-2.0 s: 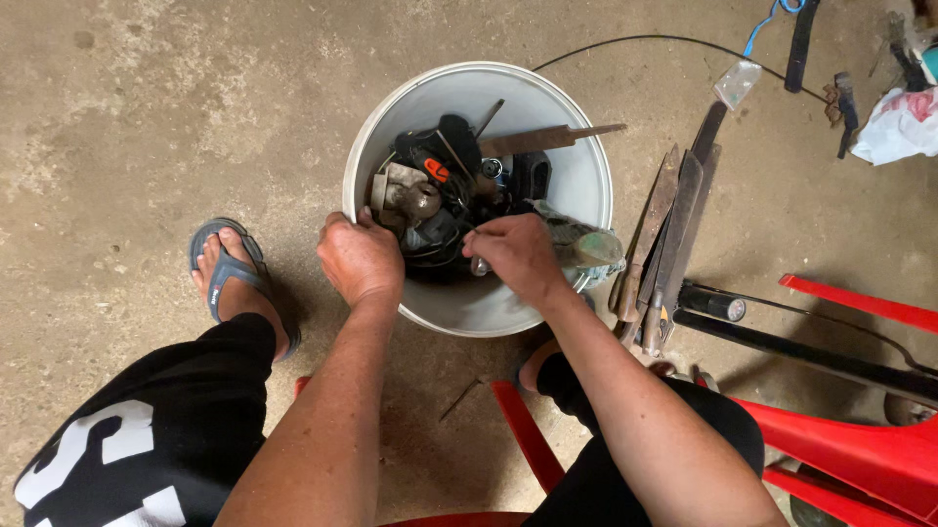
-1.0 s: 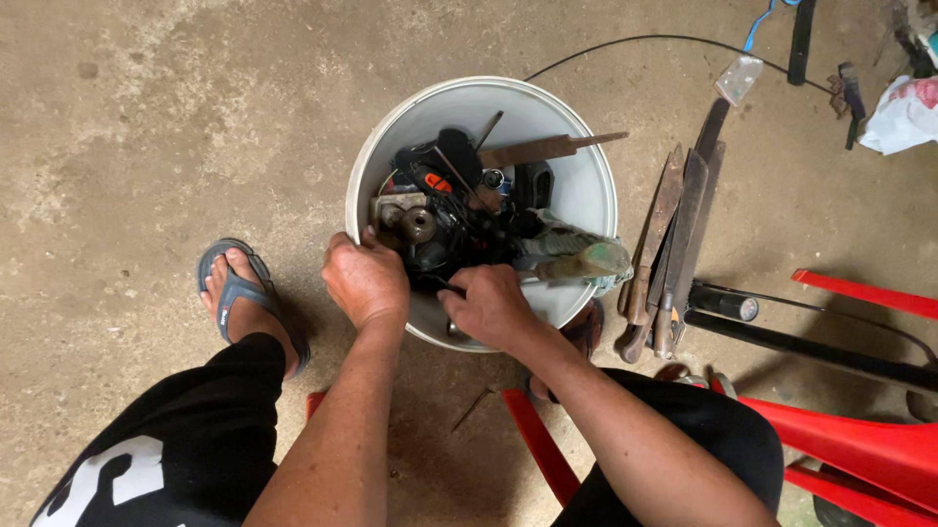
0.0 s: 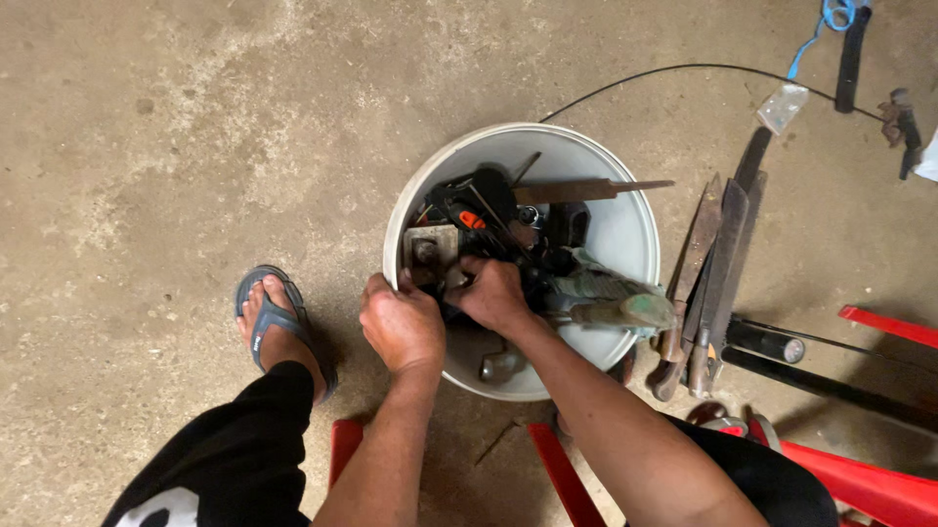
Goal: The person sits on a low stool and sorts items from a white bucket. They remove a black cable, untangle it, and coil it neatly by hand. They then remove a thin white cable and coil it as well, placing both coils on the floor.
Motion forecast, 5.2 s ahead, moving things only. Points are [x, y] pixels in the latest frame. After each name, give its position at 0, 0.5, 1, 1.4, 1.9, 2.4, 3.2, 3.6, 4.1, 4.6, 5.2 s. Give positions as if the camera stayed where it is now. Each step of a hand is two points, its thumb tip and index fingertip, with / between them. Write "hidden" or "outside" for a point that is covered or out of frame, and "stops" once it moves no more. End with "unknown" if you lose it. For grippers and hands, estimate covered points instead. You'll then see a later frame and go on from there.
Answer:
white plastic bucket: [522, 261] [514, 245] [494, 228] [517, 262] [517, 262] [517, 262] [517, 262] [517, 262] [517, 262] [471, 250] [518, 269]
round metal knob: [459, 277] [534, 338] [518, 331] [571, 377] outside outside outside outside [753, 383] [732, 377] [721, 427]
left hand: [405, 274]/[396, 286] [439, 312]/[404, 310] [407, 291]/[397, 291] [491, 323]/[464, 295] [511, 448]/[544, 408] [500, 482]/[523, 403] [590, 461]/[591, 405] [605, 431]/[595, 358] [655, 355]/[661, 297] [617, 285]/[573, 275] [566, 297]/[546, 284]
right hand: [450, 296]/[461, 276] [516, 340]/[540, 296] [504, 345]/[515, 326] [529, 370]/[548, 304] [548, 499]/[582, 411] [539, 506]/[541, 433] [617, 474]/[589, 436] [710, 429]/[673, 427] [730, 351]/[705, 310] [724, 381]/[718, 358] [722, 424]/[720, 427]

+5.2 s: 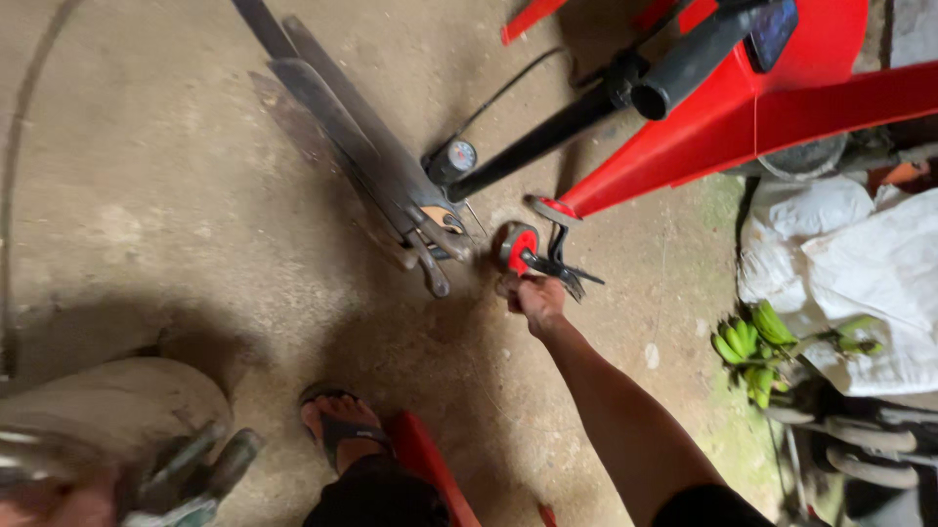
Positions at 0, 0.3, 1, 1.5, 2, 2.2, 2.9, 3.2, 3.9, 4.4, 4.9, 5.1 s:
white plastic bucket: [110, 446] [64, 481] outside outside outside outside outside outside outside outside stops
round metal knob: [507, 287] [510, 294] [516, 313] [522, 329] stops
right hand: [508, 280]/[510, 282] [539, 267]/[545, 266] [434, 317]/[435, 296] outside outside outside/[17, 488] outside outside outside unknown

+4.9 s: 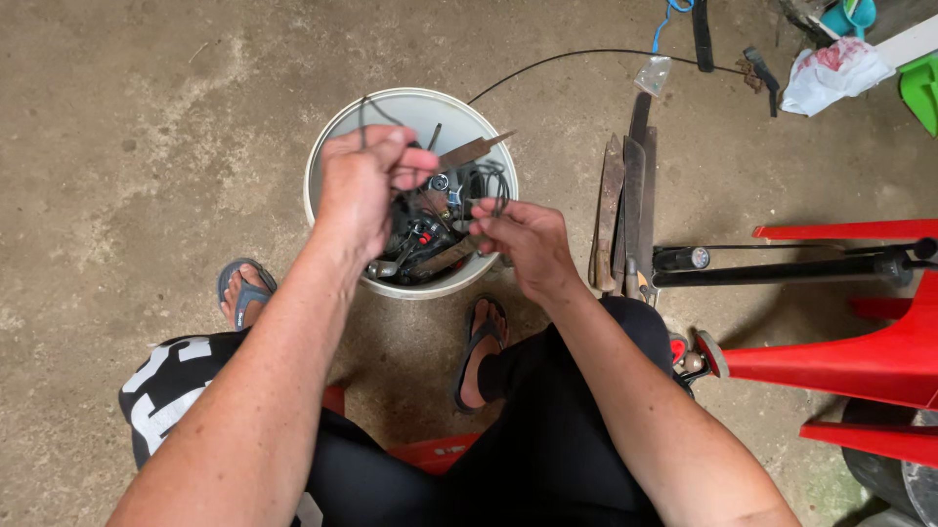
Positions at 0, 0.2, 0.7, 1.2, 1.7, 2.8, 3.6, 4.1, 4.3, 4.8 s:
black power adapter with thin cord: [432, 183] [440, 201] [435, 222] [415, 249] [400, 229] [608, 189] [670, 187] [685, 180] [659, 175] [599, 144]
left hand: [396, 136]/[414, 138] [442, 137]/[463, 136] [425, 133]/[445, 131] [402, 222]/[408, 225] [379, 205]/[404, 211] [495, 237]/[466, 156] [415, 227]/[393, 218] [360, 250]/[328, 249] [367, 258]/[362, 264] [344, 249]/[349, 258]
right hand: [485, 220]/[477, 208] [469, 208]/[461, 190] [463, 180]/[453, 195] [456, 182]/[444, 197] [473, 205]/[458, 205] [501, 191]/[471, 194] [538, 207]/[507, 203] [616, 197]/[577, 179] [616, 204]/[582, 189] [586, 195]/[577, 191]

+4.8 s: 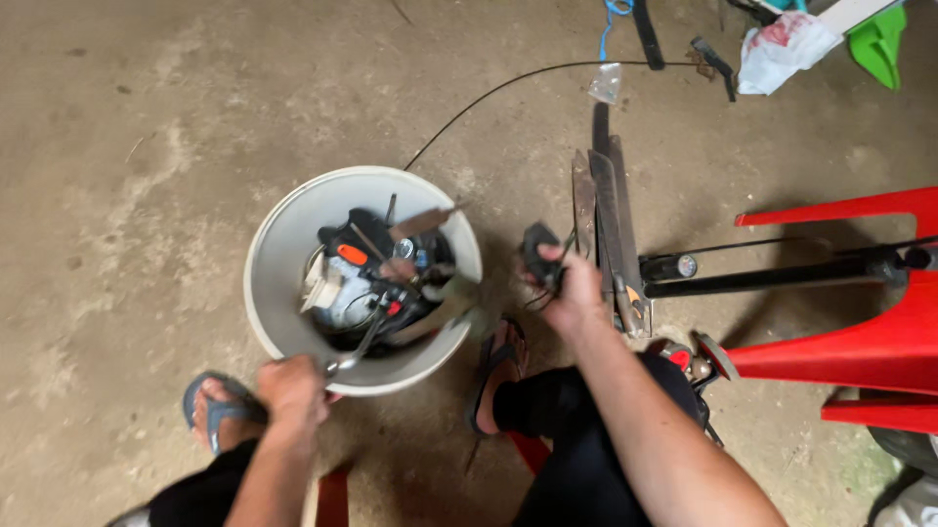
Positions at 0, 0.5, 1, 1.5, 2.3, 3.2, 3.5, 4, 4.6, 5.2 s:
white plastic bucket: [362, 281] [310, 307] [218, 283] stops
black power adapter with thin cord: [542, 258] [452, 282] [408, 257] [446, 290] [427, 254] [419, 288] stops
long stiff black cable: [528, 75] [528, 75] [528, 75] [528, 75] [528, 75] [528, 75] [528, 75] [448, 109] [542, 101] [428, 163]
left hand: [306, 354]/[313, 361] [216, 365]/[207, 383] [251, 365]/[186, 349] [361, 297]/[288, 273] [375, 306]/[312, 302] [359, 219]/[347, 200] [378, 222]/[367, 189] [358, 204]/[357, 173] [363, 241]/[344, 203] [448, 272]/[453, 245]
right hand: [548, 252]/[539, 246] [458, 283]/[457, 283] [409, 287]/[411, 278] [450, 329]/[464, 309] [436, 296]/[433, 276] [413, 256]/[411, 249] [394, 252]/[396, 227] [400, 260]/[398, 250] [436, 147]/[429, 136] [502, 399]/[493, 380]

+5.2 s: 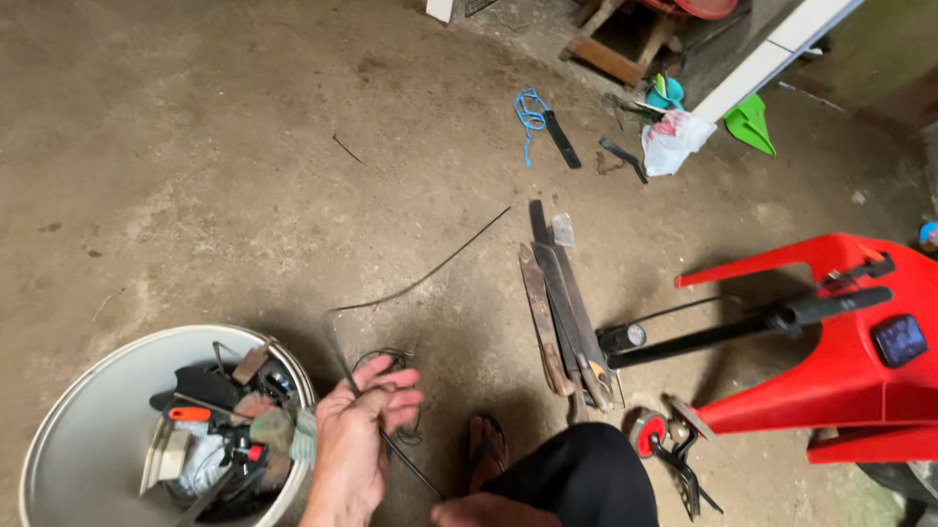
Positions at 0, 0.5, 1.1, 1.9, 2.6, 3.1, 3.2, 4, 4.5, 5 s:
long stiff black cable: [340, 312] [530, 395] [518, 487] outside outside outside outside outside outside outside
left hand: [389, 389]/[394, 361] [429, 517]/[439, 474] outside [438, 466]/[432, 431] [446, 521]/[474, 477] [448, 526]/[465, 485] [444, 519]/[453, 481] [415, 430]/[391, 393] [436, 507]/[415, 467] outside
right hand: [464, 506]/[454, 487] [499, 348]/[448, 360] [471, 413]/[458, 384] outside outside [453, 442]/[432, 411] [463, 432]/[443, 408] [737, 378]/[734, 359] [670, 448]/[658, 412] outside

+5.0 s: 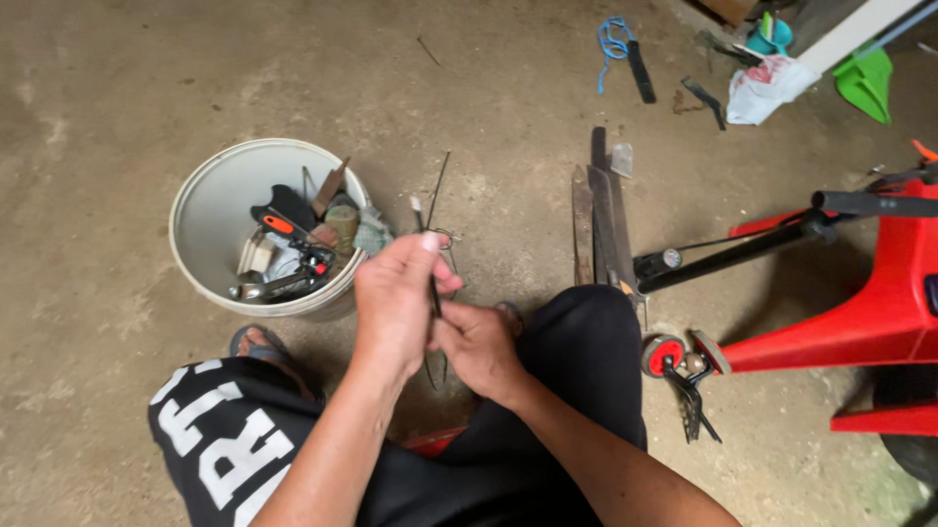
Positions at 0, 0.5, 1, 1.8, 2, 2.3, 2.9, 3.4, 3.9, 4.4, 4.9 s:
long stiff black cable: [437, 359] [449, 292] [492, 275] [482, 365] [483, 350] [497, 258] [464, 271] [469, 259] [445, 269] [428, 274] [484, 205]
left hand: [431, 233]/[446, 244] [376, 226]/[390, 244] [436, 306]/[444, 326] [428, 239]/[452, 239] [449, 210]/[467, 223] [482, 249]/[475, 284] [449, 220]/[471, 236] [425, 183]/[464, 200] [416, 198]/[451, 214] [349, 151]/[390, 178] [465, 224]/[484, 243]
right hand: [431, 321]/[421, 312] [467, 289]/[474, 279] [452, 249]/[455, 248] [481, 391]/[465, 383] [488, 362]/[485, 363] [508, 261]/[516, 268] [464, 242]/[454, 235] [472, 283]/[463, 276] [453, 296]/[449, 285] [521, 290]/[527, 284] [509, 230]/[503, 227]

